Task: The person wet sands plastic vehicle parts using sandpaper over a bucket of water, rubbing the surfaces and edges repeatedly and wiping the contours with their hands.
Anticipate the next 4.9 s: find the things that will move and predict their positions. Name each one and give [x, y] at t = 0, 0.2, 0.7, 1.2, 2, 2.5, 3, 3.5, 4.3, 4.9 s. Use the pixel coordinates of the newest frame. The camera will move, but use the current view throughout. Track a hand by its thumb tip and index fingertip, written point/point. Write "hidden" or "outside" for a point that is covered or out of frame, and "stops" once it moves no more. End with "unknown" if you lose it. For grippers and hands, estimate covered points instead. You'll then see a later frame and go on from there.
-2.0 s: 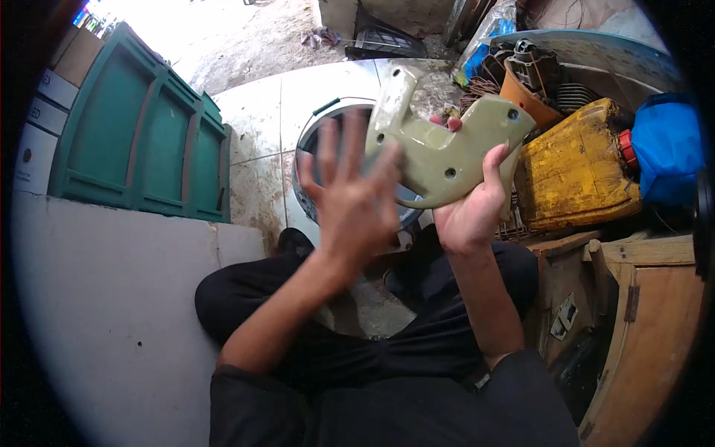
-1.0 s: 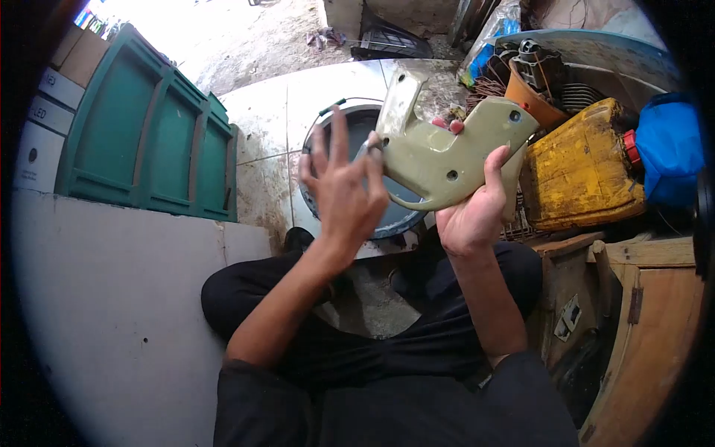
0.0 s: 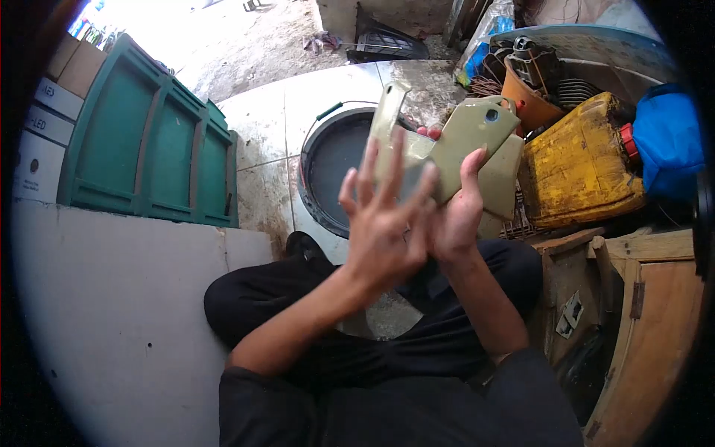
small gray sandpaper piece: [416, 179] [379, 160] [405, 173] [426, 192] [435, 190] [430, 190] [433, 191] [431, 190] [422, 198] [413, 189]
left hand: [415, 200]/[426, 170] [387, 177]/[392, 147] [406, 190]/[418, 159] [420, 224]/[444, 195] [424, 221]/[450, 194] [428, 222]/[448, 192] [428, 223]/[449, 192] [420, 226]/[440, 196] [423, 225]/[441, 198] [413, 210]/[430, 181]
right hand: [489, 154]/[439, 129] [486, 150]/[434, 129] [500, 142]/[454, 124] [498, 138]/[455, 120] [495, 134]/[454, 121] [486, 135]/[445, 124] [489, 135]/[450, 121] [484, 136]/[445, 124] [489, 135]/[445, 122] [495, 134]/[446, 123]

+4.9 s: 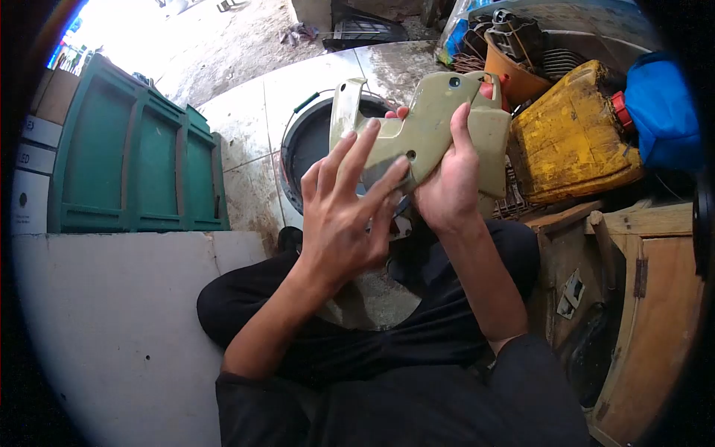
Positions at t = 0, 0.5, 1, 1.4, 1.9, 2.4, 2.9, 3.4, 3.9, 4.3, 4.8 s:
olive-green plastic vehicle cover: [407, 137] [417, 138] [411, 131] [435, 137] [431, 137] [428, 140] [428, 141] [426, 144] [391, 161] [381, 161] [370, 180]
small gray sandpaper piece: [388, 175] [393, 167] [367, 150] [384, 156] [393, 162] [375, 167] [378, 168] [392, 167] [414, 169] [405, 170] [391, 173]
left hand: [390, 197]/[405, 164] [401, 201]/[401, 153] [351, 169]/[375, 136] [370, 185]/[388, 150] [381, 201]/[399, 158] [375, 203]/[384, 157] [372, 205]/[376, 156] [393, 198]/[399, 157] [414, 210]/[428, 160] [401, 205]/[414, 158] [382, 184]/[390, 156]
right hand: [473, 108]/[418, 102] [486, 107]/[438, 87] [499, 97]/[451, 83] [516, 114]/[503, 124] [516, 124]/[503, 135] [513, 128]/[501, 139] [515, 131]/[501, 141] [508, 133]/[494, 143] [462, 123]/[422, 95] [453, 118]/[400, 87] [449, 128]/[383, 115]

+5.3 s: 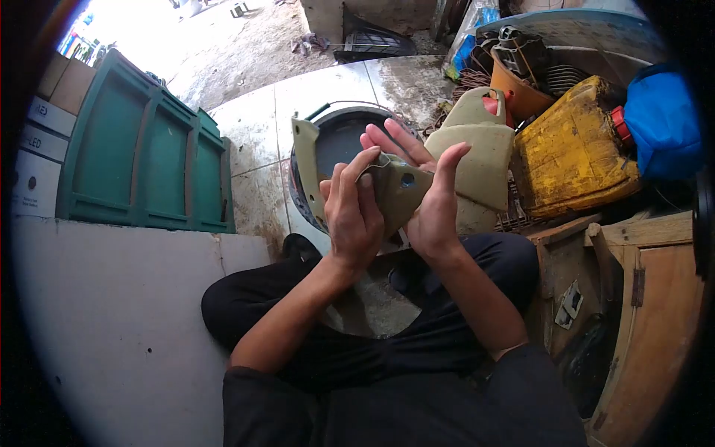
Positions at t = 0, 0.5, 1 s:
olive-green plastic vehicle cover: [363, 188] [360, 189] [368, 169]
small gray sandpaper piece: [370, 168] [330, 139] [344, 149]
left hand: [368, 175]/[375, 151] [327, 144]/[331, 127] [354, 164]/[349, 147]
right hand: [466, 141]/[388, 121] [379, 159]/[362, 136] [366, 176]/[365, 136]

